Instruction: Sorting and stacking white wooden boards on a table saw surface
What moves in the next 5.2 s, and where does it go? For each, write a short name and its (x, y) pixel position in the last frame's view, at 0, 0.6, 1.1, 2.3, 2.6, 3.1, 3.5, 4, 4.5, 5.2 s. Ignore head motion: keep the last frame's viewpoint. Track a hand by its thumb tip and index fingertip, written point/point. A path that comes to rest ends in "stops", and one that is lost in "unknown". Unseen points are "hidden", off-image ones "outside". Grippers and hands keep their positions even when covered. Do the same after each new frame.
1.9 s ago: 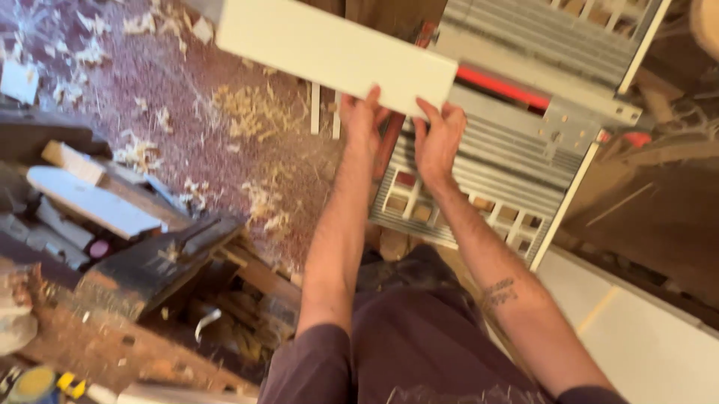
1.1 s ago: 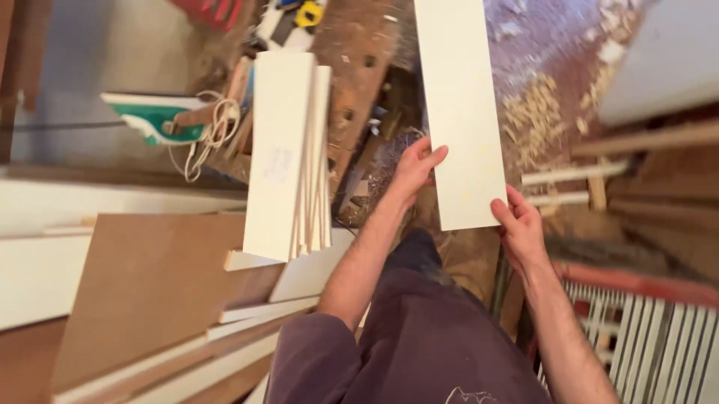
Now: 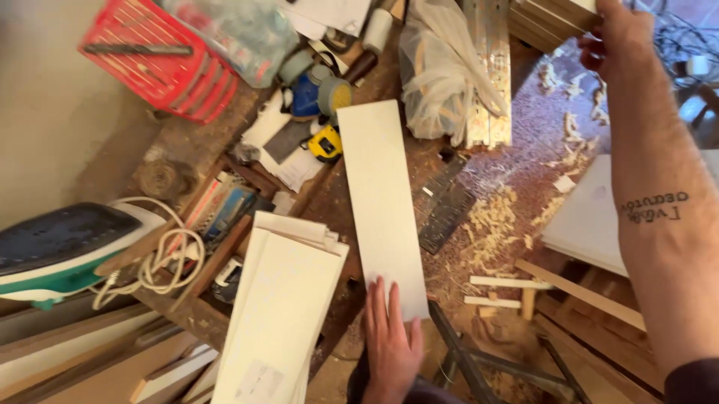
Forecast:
white wooden board with label: (562, 6) (604, 258) outside outside outside outside outside outside outside (556, 355)
left hand: (414, 314)/(389, 281) (570, 337)/(562, 295) outside outside outside outside outside outside outside outside
right hand: outside/(605, 20) outside/(664, 401) outside outside outside outside outside outside outside outside

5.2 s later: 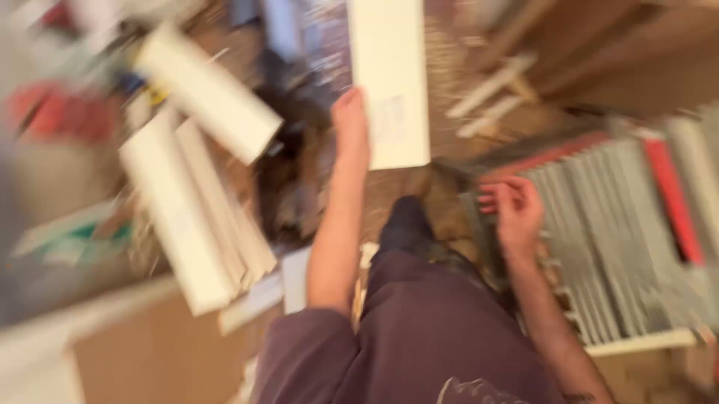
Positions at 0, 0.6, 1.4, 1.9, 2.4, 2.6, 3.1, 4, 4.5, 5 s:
white wooden board with label: (389, 73) (256, 86) (271, 116) (236, 93) (211, 95) stops
white wooden board: hidden hidden outside outside (391, 219) (479, 288) outside outside (715, 347) (712, 285)
left hand: (372, 90)/(373, 92) (202, 109)/(213, 114) (189, 114)/(197, 117) (172, 60)/(147, 68) (334, 193)/(338, 171) (457, 274)/(473, 257) (652, 402)/outside (672, 375)/outside (649, 321)/(715, 336) (632, 256)/(702, 267)
right hand: (500, 188)/(501, 182) outside outside outside (434, 122)/(442, 88) (649, 375)/(569, 280) outside outside outside (698, 387)/outside

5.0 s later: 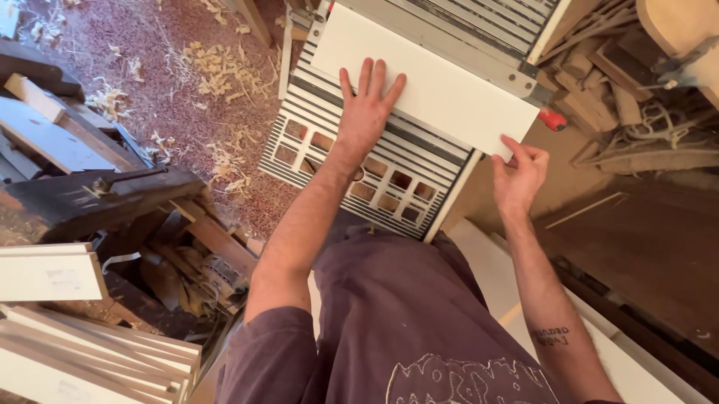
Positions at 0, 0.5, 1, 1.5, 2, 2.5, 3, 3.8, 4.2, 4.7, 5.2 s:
white wooden board: (425, 81) (370, 53) (305, 25) (189, 18) (10, 258) (43, 268) (20, 271) (23, 285) stops
white wooden board: hidden hidden hidden hidden hidden hidden outside outside outside (298, 154) (466, 194)
left hand: (369, 110)/(406, 74) (302, 75)/(333, 29) (297, 51)/(285, 52) (170, 38)/(163, 36) outside outside outside outside outside (340, 254)/(337, 238) (486, 233)/(482, 224)
right hand: (498, 157)/(505, 136) (437, 122)/(443, 101) (358, 90)/(359, 65) (201, 72)/(195, 41) outside outside outside outside (193, 280)/(212, 242) (490, 299)/(488, 240) (565, 228)/(576, 235)

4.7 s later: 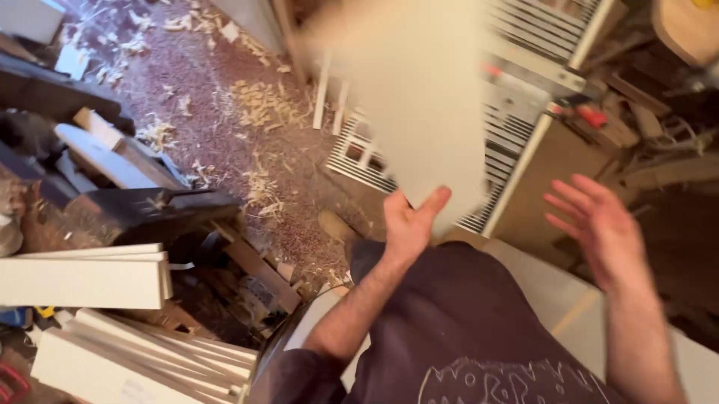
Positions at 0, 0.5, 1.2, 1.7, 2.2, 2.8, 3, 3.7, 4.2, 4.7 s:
white wooden board: (416, 101) (492, 161) (575, 160) (572, 140) (550, 124) (483, 89) (455, 80) (378, 51) (303, 26) (217, 160)
left hand: (444, 195)/(438, 184) (555, 198)/(547, 193) (557, 169)/(568, 146) (552, 150)/(565, 126) (510, 145)/(527, 112) (442, 102)/(451, 66) (423, 85)/(416, 51) (366, 67)/(356, 70) (332, 46)/(325, 50) (204, 202)/(198, 194)
right hand: (592, 220)/(571, 185) (631, 186)/(641, 195) (672, 169)/(665, 179) (682, 180)/(692, 172) (618, 182)/(634, 165) (541, 134)/(559, 123) (513, 130)/(528, 109) (426, 98)/(434, 77) (347, 66)/(351, 45) (283, 165)/(273, 168)

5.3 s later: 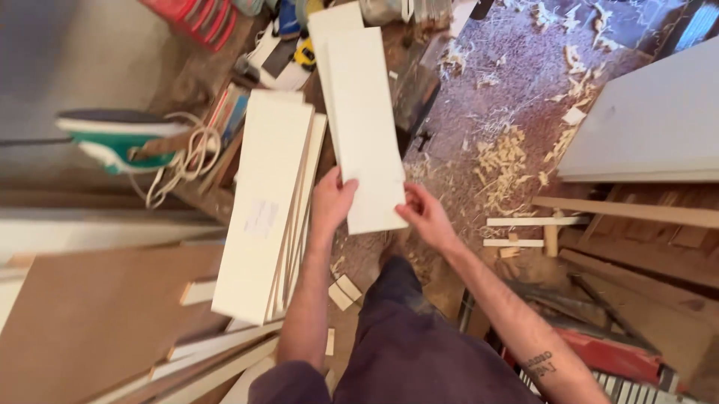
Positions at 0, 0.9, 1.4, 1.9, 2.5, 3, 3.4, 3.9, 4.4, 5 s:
white wooden board with label: hidden outside outside (572, 390) outside outside outside outside outside outside
left hand: (360, 185)/(353, 175) (342, 141)/(322, 132) (438, 51)/(436, 36) (609, 340)/(632, 341) outside outside outside outside outside outside
right hand: (399, 213)/(403, 189) outside (600, 45)/(603, 40) outside outside outside outside outside outside outside

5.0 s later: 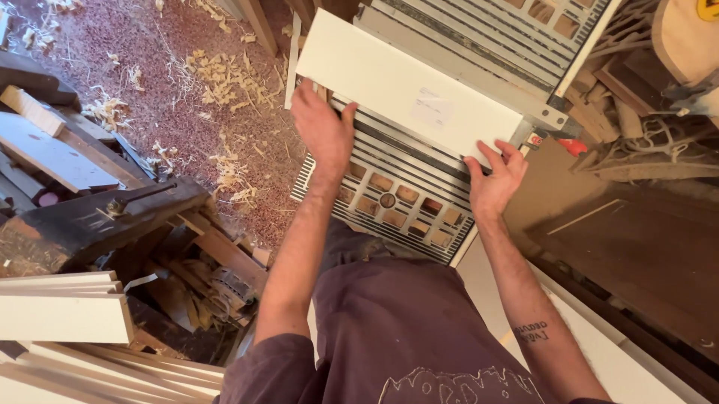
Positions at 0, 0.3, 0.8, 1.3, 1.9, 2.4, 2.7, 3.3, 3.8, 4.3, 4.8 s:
white wooden board with label: (410, 88) (367, 72) (294, 46) (187, 65) (34, 296) (16, 322) (24, 313) stops
white wooden board with label: hidden hidden hidden hidden hidden hidden hidden outside outside (422, 363) (574, 248)
left hand: (357, 106)/(316, 79) (339, 100)/(320, 94) (321, 84)/(314, 88) (192, 112)/(193, 103) (35, 360)/(41, 349) (8, 363)/(19, 371) (21, 354)/(34, 364) outside outside (452, 345)/(446, 318) (506, 258)/(531, 228)
right hand: (465, 159)/(480, 142) (423, 141)/(434, 125) (347, 111)/(352, 95) (212, 150)/(209, 131) (46, 334)/(64, 318) outside outside outside (176, 250)/(192, 256) (557, 325)/(554, 300) (647, 258)/(627, 255)

